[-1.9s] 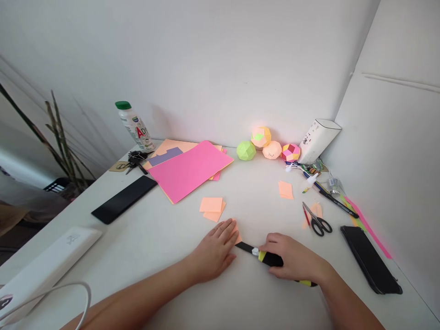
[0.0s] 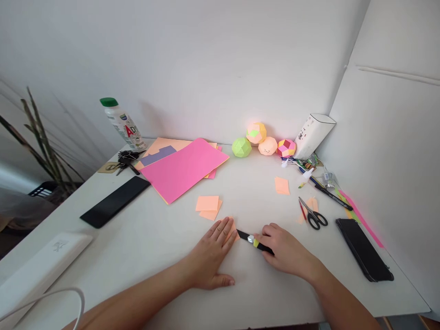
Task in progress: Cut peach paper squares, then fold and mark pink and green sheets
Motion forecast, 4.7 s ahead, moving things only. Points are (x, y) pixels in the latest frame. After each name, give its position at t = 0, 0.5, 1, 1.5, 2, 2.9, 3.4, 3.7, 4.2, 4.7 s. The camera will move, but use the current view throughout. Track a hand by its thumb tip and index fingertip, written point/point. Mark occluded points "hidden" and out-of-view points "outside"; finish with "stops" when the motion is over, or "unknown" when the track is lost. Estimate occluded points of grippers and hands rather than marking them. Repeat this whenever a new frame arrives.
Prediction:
black and yellow utility knife: (261, 246) (261, 244) (258, 242) (255, 237) (272, 230) (270, 231) (270, 231) (268, 229) (267, 228) (271, 222)
peach paper square: (234, 232) (233, 232) (232, 232) (231, 232) (230, 232) (236, 251) (282, 191) stops
folded peach paper: (208, 203) (208, 203) (208, 203) (208, 203) (208, 203) (208, 203) (211, 205) (209, 206) (212, 207) (234, 238)
right hand: (268, 250)/(252, 239) (266, 248)/(251, 235) (259, 243)/(248, 231) (255, 240)/(246, 226) (278, 232)/(261, 226) (247, 248)/(230, 241) (289, 201)/(279, 193) (267, 231)/(262, 221) (266, 232)/(258, 224) (270, 225)/(262, 217)

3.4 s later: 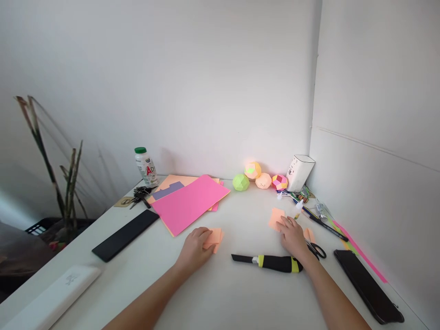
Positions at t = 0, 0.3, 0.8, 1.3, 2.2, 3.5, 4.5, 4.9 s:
black and yellow utility knife: (269, 262) (267, 260) (266, 259) (269, 252) (280, 271) (278, 269) stops
folded peach paper: (212, 237) (211, 237) (213, 238) (235, 269) stops
left hand: (210, 242)/(213, 236) (212, 243)/(213, 236) (210, 238)/(211, 242) (232, 276)/(231, 284) (229, 279)/(239, 269) (233, 276)/(235, 282) stops
right hand: (285, 231)/(275, 223) (266, 262)/(260, 251) (265, 264)/(257, 255) (269, 256)/(261, 248) (281, 276)/(269, 272) (279, 274)/(265, 267) stops

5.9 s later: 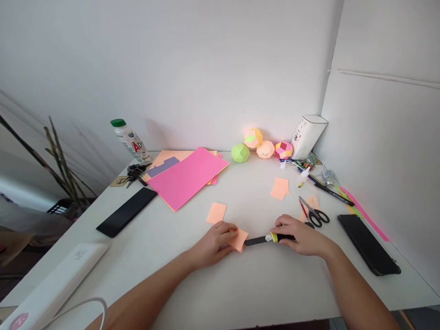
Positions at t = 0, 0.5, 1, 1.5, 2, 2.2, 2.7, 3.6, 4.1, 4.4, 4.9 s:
left hand: (232, 245)/(240, 244) (230, 245)/(240, 240) (233, 243)/(242, 241) (232, 245)/(241, 237) (233, 246)/(242, 237) (234, 247)/(241, 244) (233, 245)/(241, 237) (239, 249)/(241, 238) (237, 246)/(241, 243) (235, 250)/(241, 241) (243, 289)/(245, 239)
right hand: (282, 241)/(269, 235) (282, 242)/(269, 236) (281, 242)/(269, 237) (281, 241)/(268, 236) (281, 241)/(268, 235) (281, 242)/(268, 235) (283, 243)/(270, 238) (282, 247)/(270, 242) (282, 245)/(270, 242) (281, 244)/(270, 238) (283, 247)/(274, 244)

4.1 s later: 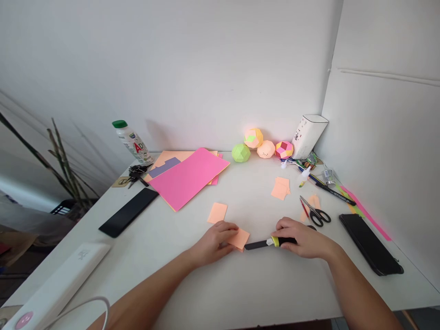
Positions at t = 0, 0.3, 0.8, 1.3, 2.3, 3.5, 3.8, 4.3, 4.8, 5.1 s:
black and yellow utility knife: (281, 241) (282, 240) (282, 243) (279, 251) (276, 248) (271, 239) (267, 238) (261, 234) (268, 235) (269, 238)
left hand: (238, 246)/(242, 243) (236, 250)/(242, 241) (244, 289)/(246, 239) (245, 279)/(247, 236) unknown
right hand: (283, 245)/(271, 241) (283, 243)/(271, 238) (284, 247)/(275, 244) (282, 256)/(277, 253) (279, 252)/(272, 247) (271, 242)/(262, 233) (266, 240)/(258, 230) (260, 237)/(253, 227) (268, 237)/(257, 229) (270, 240)/(257, 234)

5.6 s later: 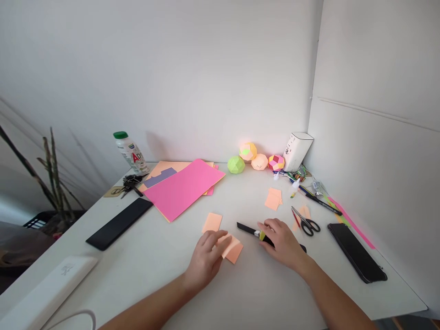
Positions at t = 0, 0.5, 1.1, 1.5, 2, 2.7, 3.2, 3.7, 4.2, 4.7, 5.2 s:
black and yellow utility knife: (267, 239) (271, 240) (271, 240) (268, 240) (274, 251) (274, 252) (274, 251) (274, 252) (272, 251) (273, 254) (269, 253)
peach paper square: hidden (242, 242) (275, 202) stops
left hand: (216, 246)/(234, 237) (224, 253)/(240, 243) (232, 263)/(237, 255) (230, 258)/(237, 249) (231, 257)/(236, 251) (229, 255)/(235, 247) (230, 260)/(235, 244) (230, 260)/(235, 244) (232, 256)/(234, 247) (226, 247)/(227, 254) (226, 247)/(227, 255)
right hand: (262, 240)/(255, 227) (256, 253)/(246, 241) (277, 217)/(272, 210) (269, 241)/(258, 236) (279, 255)/(260, 253) (280, 255)/(261, 253) (280, 256)/(261, 253) (279, 256)/(261, 254) (276, 254)/(258, 252) (278, 258)/(260, 256) (273, 255)/(256, 253)

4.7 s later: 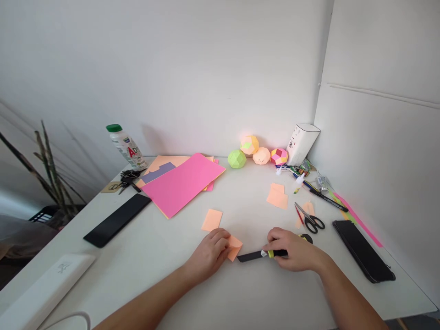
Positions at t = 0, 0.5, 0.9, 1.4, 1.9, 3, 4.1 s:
black and yellow utility knife: (276, 253) (272, 252) (273, 251) (270, 250) stops
left hand: (227, 245)/(228, 252) (226, 245)/(228, 253) (231, 257)/(241, 245) (239, 279)/(243, 243) (240, 292)/(241, 242) (241, 296)/(241, 242) (241, 299)/(241, 242)
right hand: (281, 257)/(262, 254) (275, 254)/(258, 252) (276, 253)/(259, 248) (275, 252)/(257, 249) (271, 252)/(258, 249) (270, 249)/(256, 248) (267, 250)/(254, 247)

